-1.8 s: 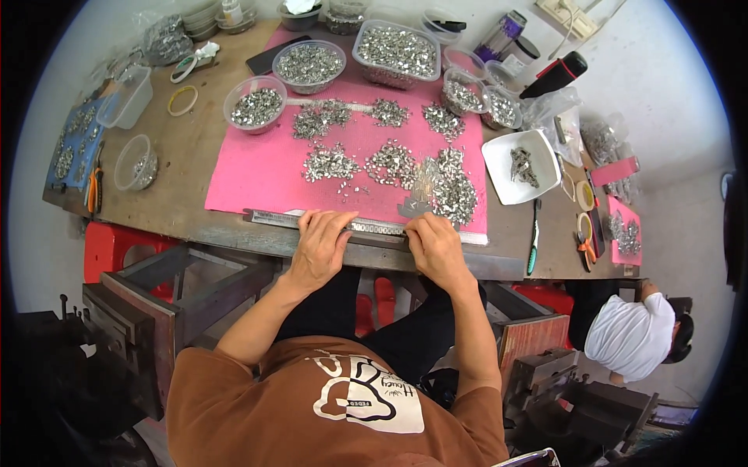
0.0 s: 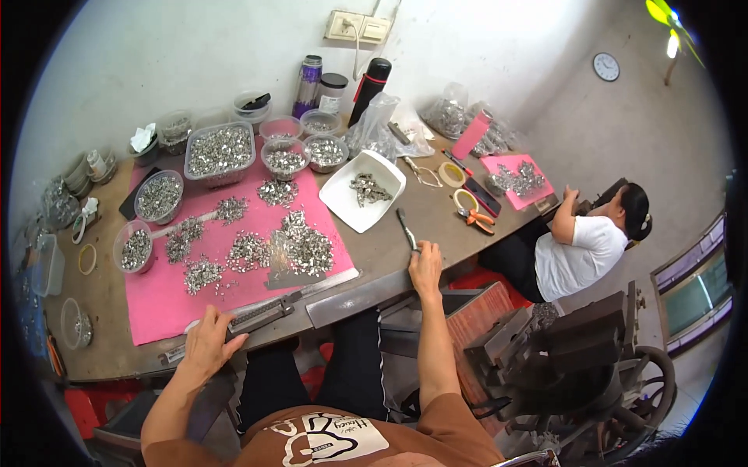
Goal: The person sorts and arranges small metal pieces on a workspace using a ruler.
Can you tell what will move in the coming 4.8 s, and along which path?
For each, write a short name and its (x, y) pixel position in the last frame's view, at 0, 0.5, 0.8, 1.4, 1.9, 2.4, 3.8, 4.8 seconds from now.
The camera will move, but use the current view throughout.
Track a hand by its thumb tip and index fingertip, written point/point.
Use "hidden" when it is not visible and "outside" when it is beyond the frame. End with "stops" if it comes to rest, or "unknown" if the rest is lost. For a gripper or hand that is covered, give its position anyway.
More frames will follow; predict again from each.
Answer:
long metal ruler jig: (234, 329) (311, 299) (360, 284) (361, 282) (357, 283) (352, 288) (253, 322) (245, 320)
green-handled brush: (408, 231) (418, 290) (459, 291) (450, 297) (451, 292) (453, 292) (410, 228) (410, 228)
left hand: (244, 339)/(230, 317) (340, 310)/(328, 285) (384, 296)/(376, 273) (385, 294)/(377, 272) (382, 294)/(373, 273) (376, 299)/(369, 275) (254, 338)/(248, 317) (291, 292)/(291, 269)
right hand: (413, 252)/(419, 243) (425, 322)/(431, 305) (443, 318)/(452, 304) (436, 322)/(445, 308) (433, 321)/(441, 307) (431, 319)/(436, 305) (305, 302)/(305, 295) (329, 277)/(328, 273)

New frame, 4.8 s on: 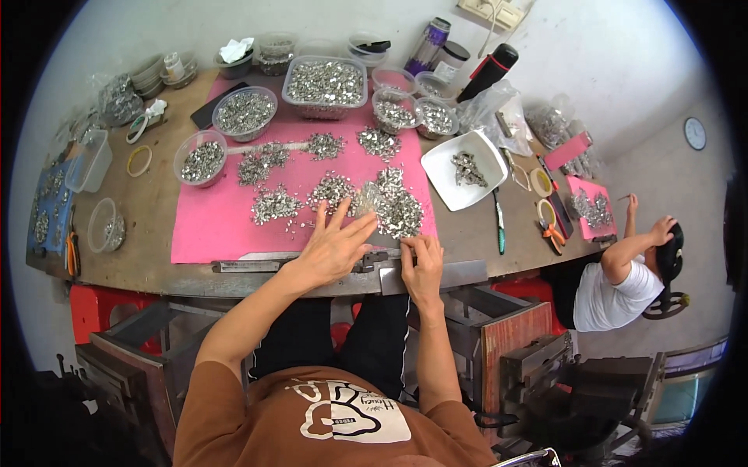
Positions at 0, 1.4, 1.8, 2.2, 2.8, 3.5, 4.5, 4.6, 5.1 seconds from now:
left hand: (364, 249)/(372, 225) (375, 228)/(374, 222) (365, 224)/(365, 222) (344, 257)/(343, 254) (350, 261)/(348, 253) (319, 277)/(305, 254) (311, 277)/(298, 254) stops
right hand: (406, 244)/(407, 240) (409, 249)/(411, 244) (407, 244)/(410, 242) (362, 259)/(364, 254) (380, 256)/(380, 251) (397, 238)/(398, 234) (349, 262)/(349, 256) (350, 261)/(348, 256) (366, 240)/(367, 233)

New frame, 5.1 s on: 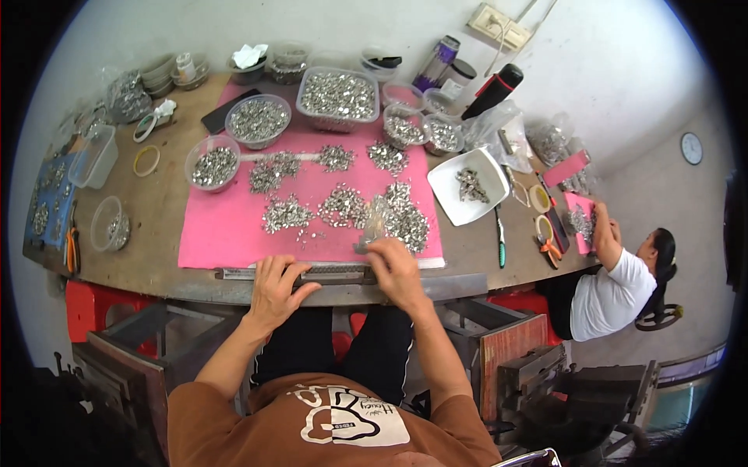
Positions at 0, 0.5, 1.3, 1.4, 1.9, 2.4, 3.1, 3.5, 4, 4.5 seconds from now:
left hand: (316, 286)/(305, 265) (317, 286)/(307, 264) (317, 289)/(307, 267) (317, 288)/(306, 266) (316, 288)/(307, 266) (318, 285)/(307, 264) (358, 288)/(355, 283) (353, 291)/(355, 288) (329, 286)/(330, 281) (304, 286)/(295, 264)
right hand: (374, 251)/(375, 244) (418, 181)/(414, 173) (413, 169)/(413, 164) (414, 179)/(413, 173) (418, 204)/(417, 201) (402, 247)/(400, 242) (366, 286)/(365, 277) (363, 290)/(361, 282) (373, 272)/(370, 265) (367, 268)/(371, 263)

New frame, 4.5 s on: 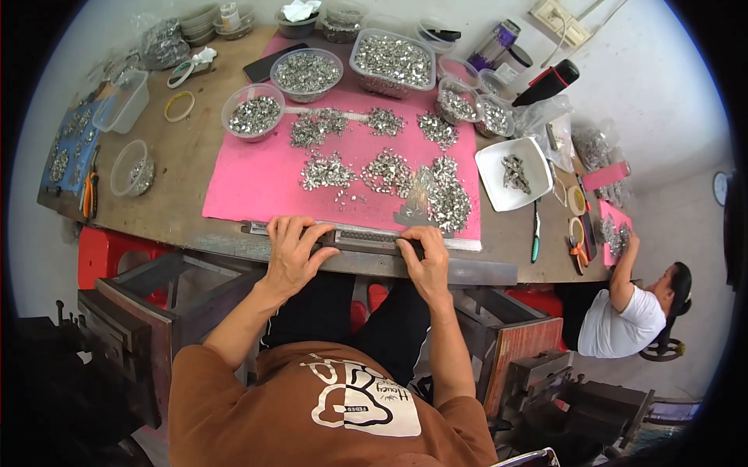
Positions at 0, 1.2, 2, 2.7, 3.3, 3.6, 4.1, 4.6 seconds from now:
left hand: (334, 252)/(329, 227) (340, 201)/(339, 196) (341, 237)/(340, 231) (343, 237)/(342, 229) (344, 238)/(342, 229) (340, 217)/(338, 209) (338, 208)/(338, 204) (340, 210)/(339, 206)
right hand: (402, 242)/(407, 238) (360, 198)/(362, 194) (363, 200)/(362, 193) (360, 235)/(361, 229) (364, 210)/(363, 204) (358, 196)/(360, 193) (359, 200)/(361, 195) (363, 237)/(363, 231)

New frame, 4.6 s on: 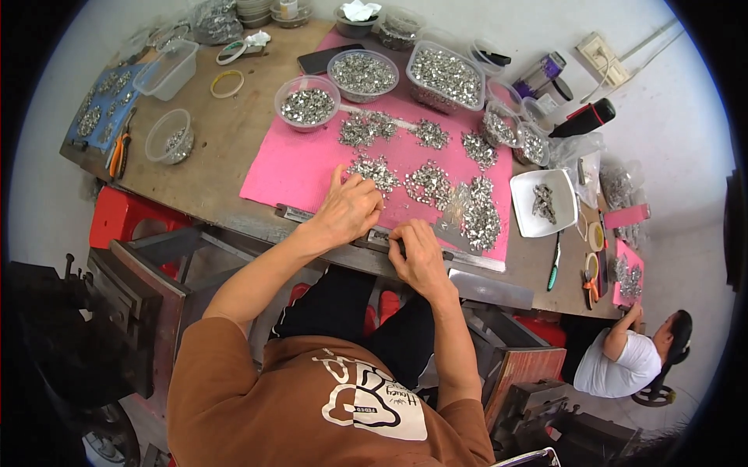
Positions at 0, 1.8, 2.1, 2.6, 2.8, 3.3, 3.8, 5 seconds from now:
left hand: (375, 212)/(375, 209) (373, 210)/(372, 207) (369, 221)/(369, 217) (388, 240)/(387, 236) (390, 242)/(390, 237) (376, 198)/(377, 191) (374, 201)/(372, 199) (386, 200)/(391, 177)
right hand: (395, 242)/(397, 236) (395, 212)/(393, 205) (396, 203)/(394, 196) (405, 228)/(408, 225) (405, 244)/(408, 240) (405, 219)/(404, 214) (386, 196)/(385, 192) (404, 244)/(411, 236)

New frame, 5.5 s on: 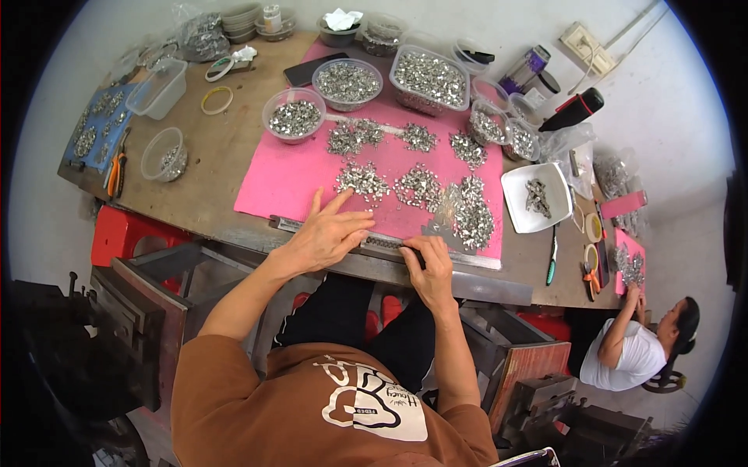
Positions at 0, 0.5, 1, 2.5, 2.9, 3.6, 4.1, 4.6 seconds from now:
left hand: (362, 234)/(369, 219) (365, 212)/(363, 207) (359, 210)/(357, 207) (371, 231)/(378, 210) (392, 241)/(401, 209) (391, 238)/(394, 204) (376, 223)/(377, 193) (393, 217)/(391, 211)
right hand: (403, 248)/(409, 242) (378, 207)/(380, 203) (389, 210)/(392, 208) (412, 192)/(410, 186) (427, 214)/(426, 204) (409, 213)/(409, 184) (412, 229)/(405, 208) (419, 227)/(418, 218)

